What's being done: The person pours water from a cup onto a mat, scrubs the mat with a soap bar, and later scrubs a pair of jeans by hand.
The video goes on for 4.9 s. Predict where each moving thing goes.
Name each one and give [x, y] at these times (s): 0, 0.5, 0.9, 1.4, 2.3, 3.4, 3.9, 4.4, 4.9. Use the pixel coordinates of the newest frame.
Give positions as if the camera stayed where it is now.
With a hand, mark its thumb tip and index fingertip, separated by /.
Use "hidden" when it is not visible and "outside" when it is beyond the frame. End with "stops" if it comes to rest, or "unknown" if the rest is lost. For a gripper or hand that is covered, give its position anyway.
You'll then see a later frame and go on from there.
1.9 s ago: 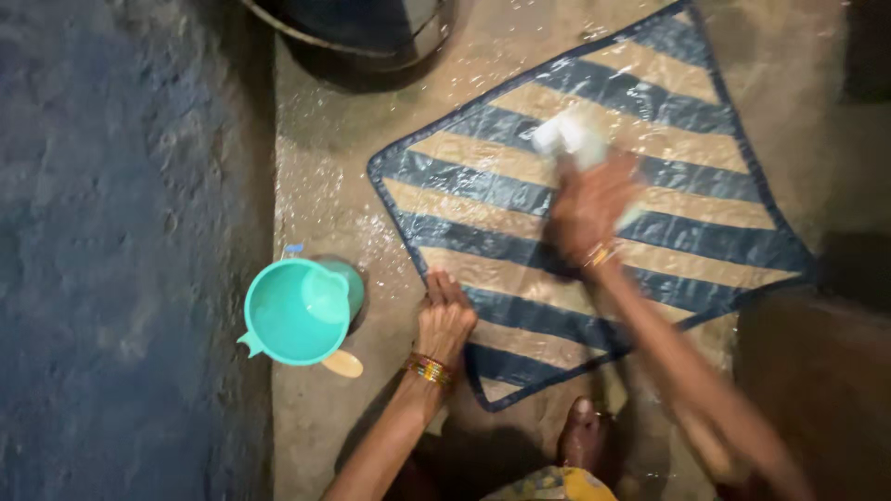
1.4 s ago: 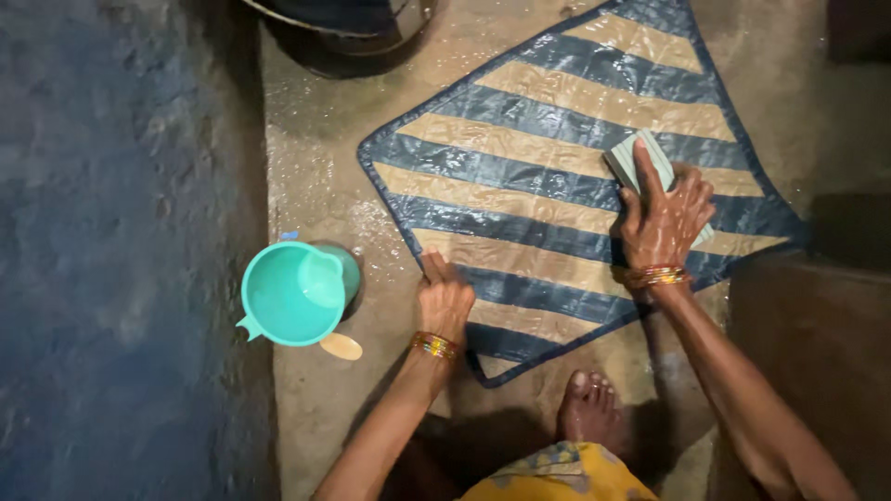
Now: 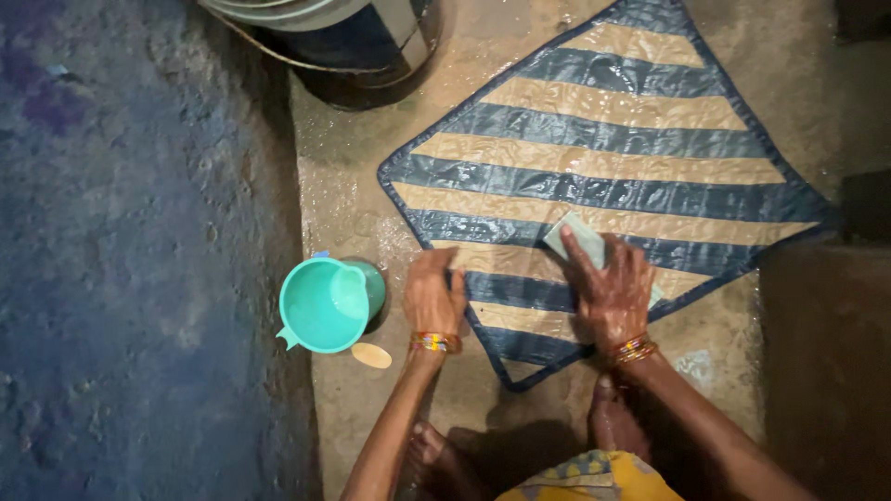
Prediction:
pale green scrub brush: [601, 262] [586, 275] [583, 276] [565, 280] [617, 241] [660, 162] [659, 148] [690, 108] [660, 99]
blue and beige striped mat: [596, 191] [585, 188] [582, 190] [588, 183] [549, 173] stops
left hand: [455, 270]/[450, 250] [420, 237]/[400, 231] [418, 221]/[395, 217] [423, 207]/[411, 173] [424, 255]/[439, 225] [502, 330]/[507, 319] [491, 345]/[496, 330] [480, 298]/[492, 260] [476, 283]/[494, 242]
right hand: [573, 272]/[565, 230] [570, 287]/[556, 243] [563, 289]/[552, 244] [545, 299]/[533, 254] [592, 260]/[595, 211] [622, 192]/[617, 158] [624, 182]/[606, 157] [649, 139]/[651, 109] [633, 130]/[616, 97]

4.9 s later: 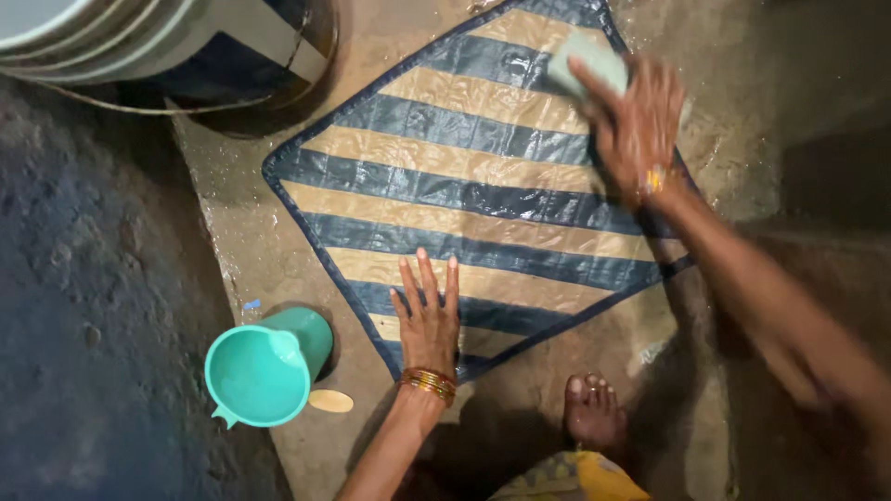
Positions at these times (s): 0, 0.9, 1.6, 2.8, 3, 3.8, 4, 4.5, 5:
pale green scrub brush: [613, 84] [496, 175] [619, 23] [622, 196] [633, 214] [631, 217] [632, 215] [631, 213] [674, 158]
right hand: [586, 122]/[562, 86] [496, 199]/[467, 176] [537, 21]/outside [596, 214]/[598, 160] [604, 235]/[612, 184] [608, 240]/[614, 186] [609, 237]/[616, 185] [608, 235]/[614, 185] [644, 188]/[661, 117]

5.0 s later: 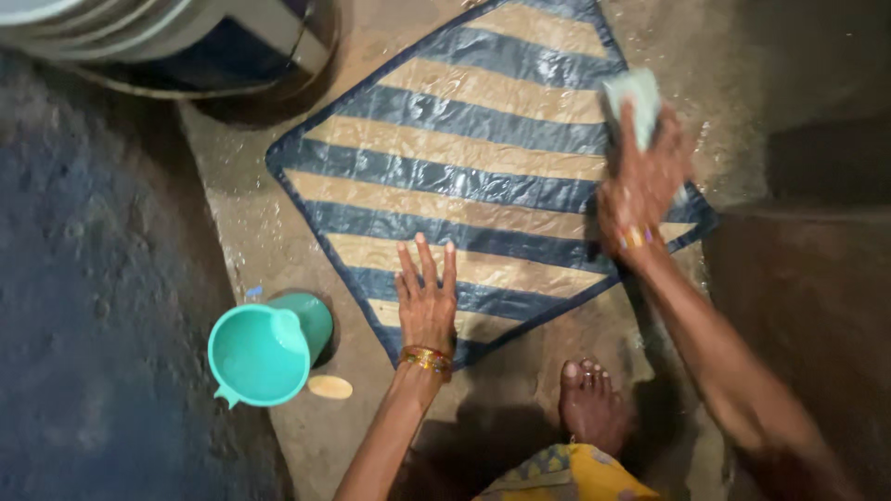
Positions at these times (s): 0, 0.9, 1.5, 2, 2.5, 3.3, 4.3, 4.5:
pale green scrub brush: [646, 136] [588, 109] [553, 86] [552, 158] [552, 156] [554, 156] [465, 135] [444, 141]
left hand: [430, 291]/[446, 242] [425, 295]/[445, 247] [426, 297]/[446, 245] [427, 296]/[444, 245] [431, 293]/[447, 246] [427, 301]/[446, 245] [414, 277]/[353, 203] [413, 280]/[353, 200]
right hand: [621, 168]/[630, 97] [574, 140]/[564, 80] [555, 124]/[531, 54] [543, 180]/[521, 130] [544, 182]/[523, 132] [552, 186]/[525, 131] [456, 160]/[428, 121] [457, 158]/[408, 140]

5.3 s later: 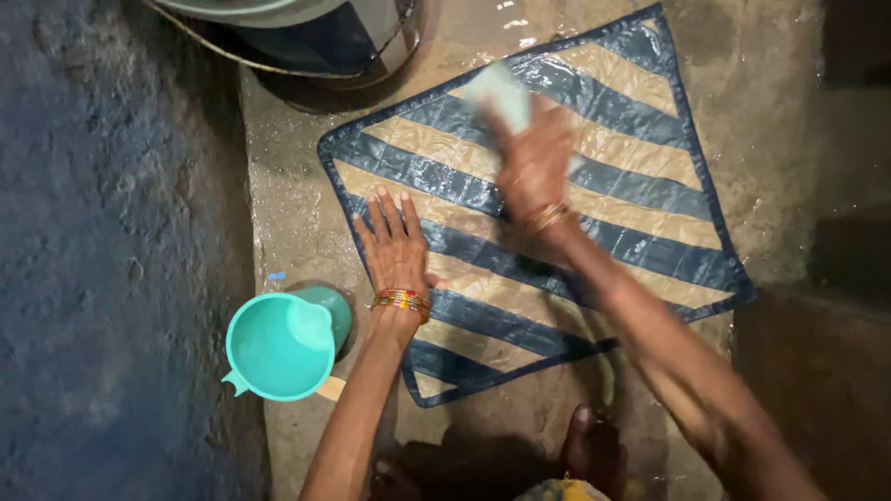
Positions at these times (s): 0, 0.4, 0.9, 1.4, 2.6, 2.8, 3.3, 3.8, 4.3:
pale green scrub brush: [518, 120] [594, 72] [565, 152] [564, 155] [568, 156] [568, 156] [567, 156] [570, 154] [461, 186]
left hand: [439, 285]/[400, 194] [443, 283]/[401, 193] [442, 284]/[399, 193] [442, 284]/[398, 194] [444, 287]/[401, 195] [444, 288]/[401, 196] [445, 289]/[401, 196] [442, 285]/[403, 201] [435, 280]/[397, 233]
right hand: [504, 142]/[480, 98] [569, 110]/[553, 53] [548, 175]/[540, 123] [545, 179]/[537, 126] [549, 181]/[541, 128] [550, 181]/[541, 128] [549, 181]/[542, 129] [559, 184]/[543, 129] [471, 201]/[424, 175]

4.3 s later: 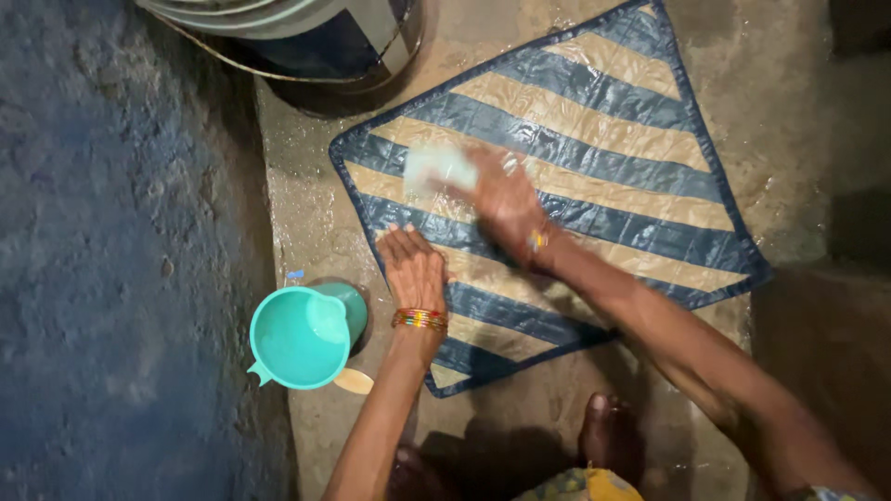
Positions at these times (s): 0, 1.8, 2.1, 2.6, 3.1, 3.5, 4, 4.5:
pale green scrub brush: [468, 173] [475, 106] [539, 81] [479, 130] [482, 136] [608, 83] [628, 96] [646, 110]
left hand: [444, 270]/[407, 223] [448, 274]/[414, 226] [447, 277]/[410, 224] [442, 277]/[405, 224] [425, 264]/[404, 229] [437, 271]/[410, 226] [424, 263]/[406, 226] [433, 269]/[406, 225]
right hand: [478, 188]/[432, 162] [459, 113]/[484, 99] [536, 111]/[513, 87] [470, 161]/[444, 146] [490, 169]/[456, 136] [600, 113]/[588, 64] [605, 107]/[636, 68] [620, 123]/[643, 77]

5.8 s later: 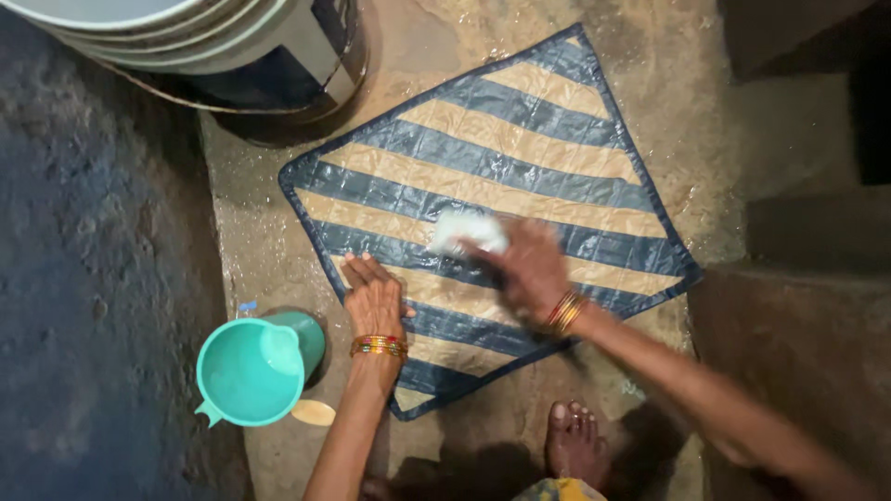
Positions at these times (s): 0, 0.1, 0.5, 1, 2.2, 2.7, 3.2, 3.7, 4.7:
pale green scrub brush: [490, 242] [583, 151] [479, 293] [480, 307] [585, 262] [635, 239] [618, 263] [407, 267] [390, 242]
left hand: [389, 290]/[361, 252] [400, 298]/[367, 256] [385, 287]/[361, 254] [396, 301]/[360, 252] [393, 299]/[361, 251] [410, 300]/[369, 249] [401, 321]/[396, 290] [415, 347]/[409, 317] [413, 342]/[407, 318]
right hand: [489, 264]/[471, 240] [570, 169]/[560, 141] [481, 291]/[451, 281] [489, 312]/[465, 293] [565, 278]/[576, 245] [607, 257]/[616, 212] [597, 282]/[596, 246] [427, 282]/[363, 267] [404, 256]/[352, 258]

